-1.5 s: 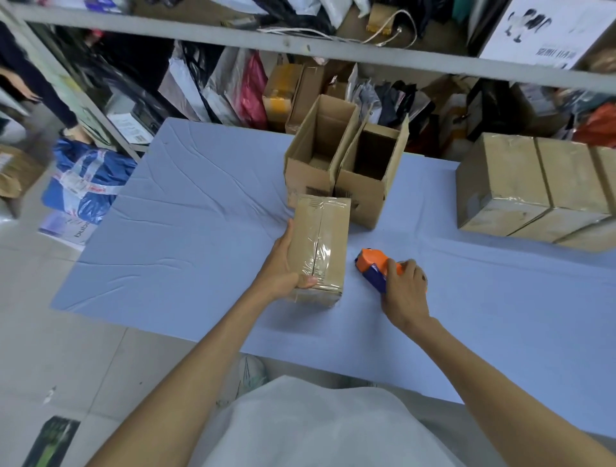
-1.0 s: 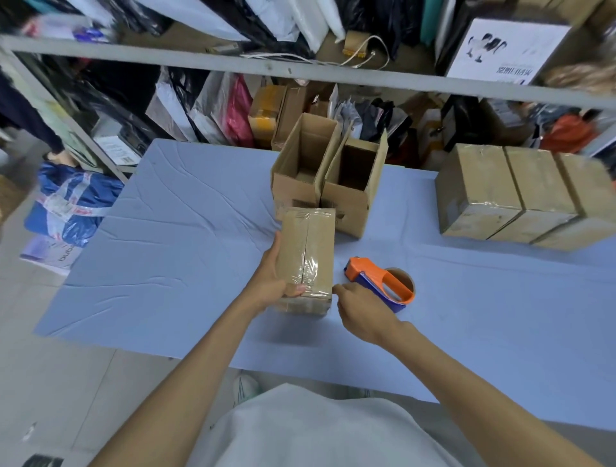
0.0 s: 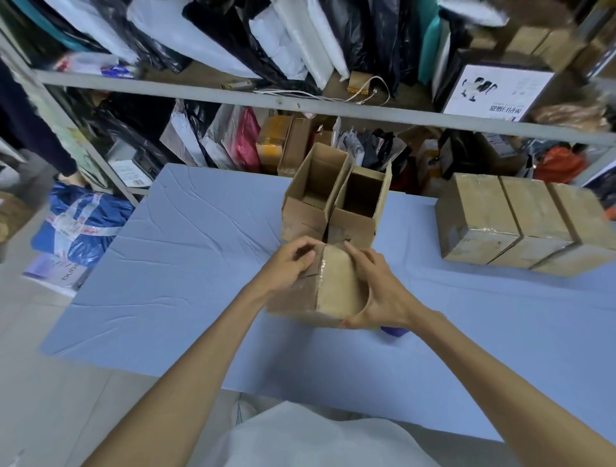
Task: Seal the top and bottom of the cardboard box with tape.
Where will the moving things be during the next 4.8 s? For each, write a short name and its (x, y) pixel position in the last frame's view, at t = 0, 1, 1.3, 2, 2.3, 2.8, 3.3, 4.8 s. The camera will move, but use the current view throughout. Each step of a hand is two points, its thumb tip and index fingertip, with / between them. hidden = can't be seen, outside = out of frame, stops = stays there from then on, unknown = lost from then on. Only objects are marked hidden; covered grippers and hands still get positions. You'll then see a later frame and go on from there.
taped cardboard box: (320, 286) (324, 292) (324, 291) stops
left hand: (314, 253)/(329, 249) (308, 272)/(292, 262) (308, 274)/(298, 255) (314, 259)/(312, 267) (312, 264)/(308, 271) (311, 264)/(297, 242) (314, 259)/(311, 254) (308, 249)/(308, 242)
right hand: (337, 322)/(342, 244) (351, 292)/(363, 270) (354, 286)/(363, 270) (358, 272)/(363, 274) (360, 273)/(365, 279) (363, 279)/(371, 265) (356, 268)/(363, 269) (365, 268)/(358, 272)

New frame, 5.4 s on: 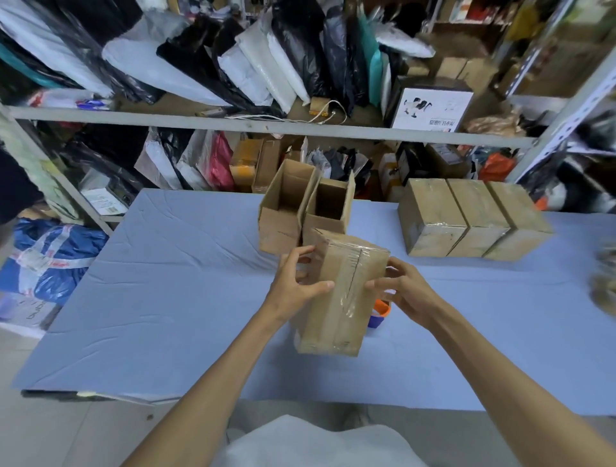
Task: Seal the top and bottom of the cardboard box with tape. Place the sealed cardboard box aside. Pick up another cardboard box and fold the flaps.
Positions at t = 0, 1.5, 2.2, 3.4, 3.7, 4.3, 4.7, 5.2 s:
taped cardboard box: (339, 293) (387, 217) (391, 214) stops
brown cardboard box with flaps: (329, 207) (329, 207) (329, 207) (347, 220) (356, 231) (315, 297) (286, 303) (287, 290)
left hand: (333, 281)/(314, 247) (400, 217)/(385, 202) (410, 213)/(392, 196) (383, 236)/(374, 225) (355, 216)/(363, 203) (285, 261)/(278, 241) (237, 275)/(231, 275) (235, 273)/(232, 263)
right hand: (367, 289)/(367, 271) (408, 216)/(413, 196) (406, 215)/(417, 200) (371, 207)/(382, 206) (376, 215)/(382, 208) (317, 258)/(306, 259) (292, 271)/(295, 252) (330, 269)/(333, 257)

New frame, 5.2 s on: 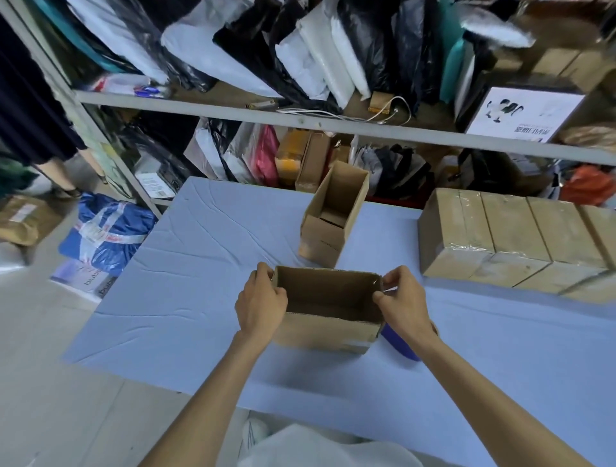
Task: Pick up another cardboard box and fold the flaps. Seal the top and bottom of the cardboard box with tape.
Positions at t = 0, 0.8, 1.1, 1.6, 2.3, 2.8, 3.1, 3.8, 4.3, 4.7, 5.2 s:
orange and blue tape dispenser: (402, 342) (402, 342) (402, 342) (402, 342) (402, 342) (402, 342) (402, 342) (402, 342) (398, 329) (405, 325) (428, 283)
brown cardboard box with flaps: (325, 308) (328, 309) (329, 306) (327, 307) (325, 309) (324, 310) (325, 312) (328, 315) (329, 314) (329, 314) (362, 321)
left hand: (273, 287)/(271, 275) (286, 291)/(290, 271) (289, 294)/(289, 269) (305, 299)/(291, 274) (300, 303)/(291, 285) (298, 296)/(283, 289) (291, 295)/(281, 300) (302, 296)/(278, 287) (302, 296)/(282, 293) (304, 297)/(285, 296) (338, 298)/(320, 299)
right hand: (377, 297)/(383, 284) (380, 293)/(377, 278) (378, 293)/(370, 274) (356, 313)/(359, 272) (355, 323)/(358, 295) (355, 320)/(363, 292) (361, 302)/(365, 302) (363, 314)/(373, 308) (404, 323)/(407, 323) (396, 343)/(401, 326) (423, 299)/(438, 291)

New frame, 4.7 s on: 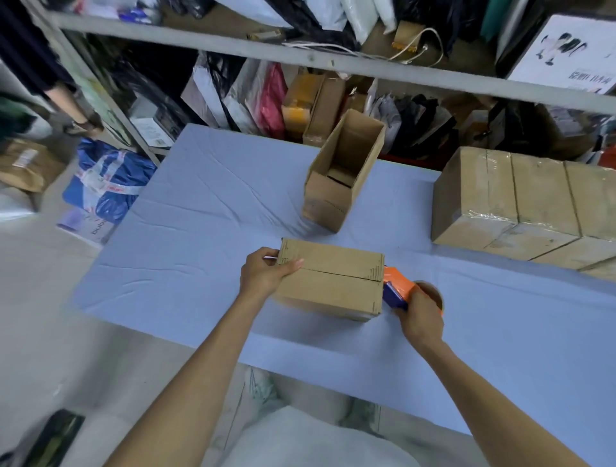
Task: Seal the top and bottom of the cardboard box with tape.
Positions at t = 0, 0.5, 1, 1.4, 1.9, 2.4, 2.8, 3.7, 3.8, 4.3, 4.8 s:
orange and blue tape dispenser: (408, 293) (492, 275) (401, 306) (391, 263) (403, 215) hidden (380, 228) (362, 227) (359, 227) (351, 225) (359, 243)
brown cardboard box with flaps: (329, 278) (364, 289) (376, 307) stops
left hand: (303, 260)/(284, 257) (339, 264)/(320, 262) (346, 268)/(335, 265) (336, 237)/(346, 246) (347, 250)/(351, 251) (339, 252)/(343, 257) (310, 263)/(318, 268) (321, 270)/(319, 270) (321, 269)/(320, 269) (328, 273)/(325, 271) (325, 274)/(324, 271)
right hand: (397, 310)/(404, 294) (432, 270)/(449, 262) (377, 280)/(393, 259) (375, 280)/(393, 258) (378, 277)/(395, 255) (360, 278)/(378, 244) (367, 294)/(383, 263) (367, 300)/(386, 277) (366, 300)/(386, 276) (366, 295)/(384, 271) (364, 292)/(382, 266)

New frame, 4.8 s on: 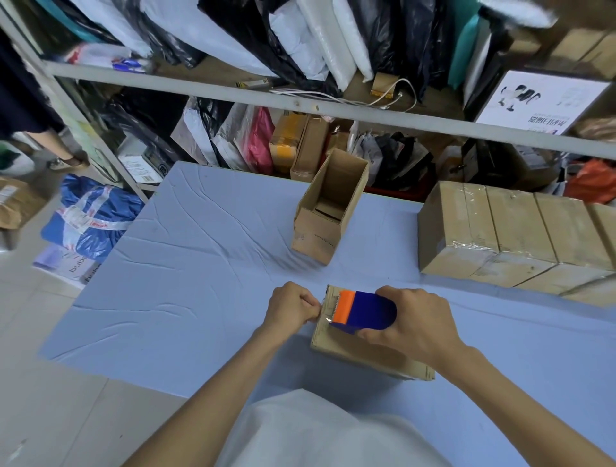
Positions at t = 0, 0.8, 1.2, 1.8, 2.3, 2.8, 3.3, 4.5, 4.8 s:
orange and blue tape dispenser: (365, 311) (365, 316) (417, 330) (375, 319) (339, 307) (411, 321) (453, 325) (407, 331) (407, 335)
brown cardboard box with flaps: (369, 342) (369, 344) (372, 335) (341, 327) (317, 325) (319, 319) (319, 318) (313, 323) (314, 323)
left hand: (318, 310)/(316, 307) (332, 301)/(324, 302) (331, 300)/(326, 300) (307, 308)/(298, 300) (300, 299)/(304, 294) (307, 311)/(310, 297) (304, 309)/(327, 296) (375, 330)/(378, 316) (376, 330)/(378, 315)
right hand: (359, 329)/(375, 301) (360, 329)/(374, 305) (412, 348)/(418, 318) (368, 336)/(377, 303) (332, 322)/(344, 292) (406, 339)/(402, 301) (439, 344)/(434, 297) (390, 343)/(402, 313) (392, 340)/(406, 315)

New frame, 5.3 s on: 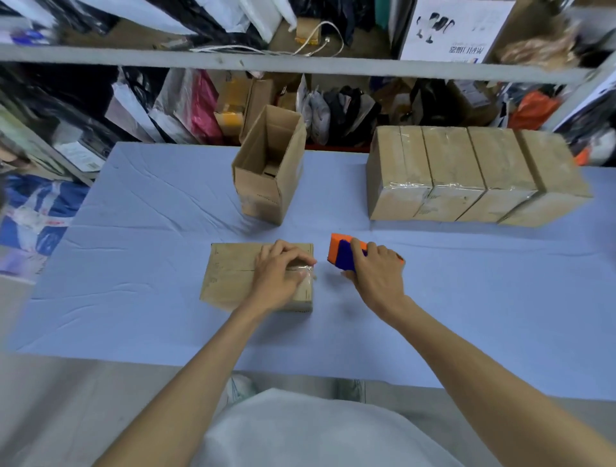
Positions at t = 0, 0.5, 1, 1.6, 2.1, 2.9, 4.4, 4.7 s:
orange and blue tape dispenser: (354, 253) (354, 268) (356, 274) (356, 274) (356, 274) (356, 274) (350, 266) (333, 240)
brown cardboard box with flaps: (257, 277) (257, 276) (258, 276) (256, 277) (256, 272) (265, 295) (240, 302) (238, 301)
left hand: (304, 270)/(315, 260) (258, 264)/(265, 245) (227, 256)/(210, 254) (224, 254)/(208, 257) (235, 250)/(246, 237) (277, 259)/(250, 233) (286, 303)/(237, 247) (277, 260)/(267, 207)
right hand: (349, 271)/(357, 240) (363, 282)/(359, 267) (315, 267)/(309, 262) (299, 257)/(316, 261) (301, 241)/(312, 249) (320, 260)/(309, 249) (353, 283)/(365, 271) (346, 263)/(347, 253)

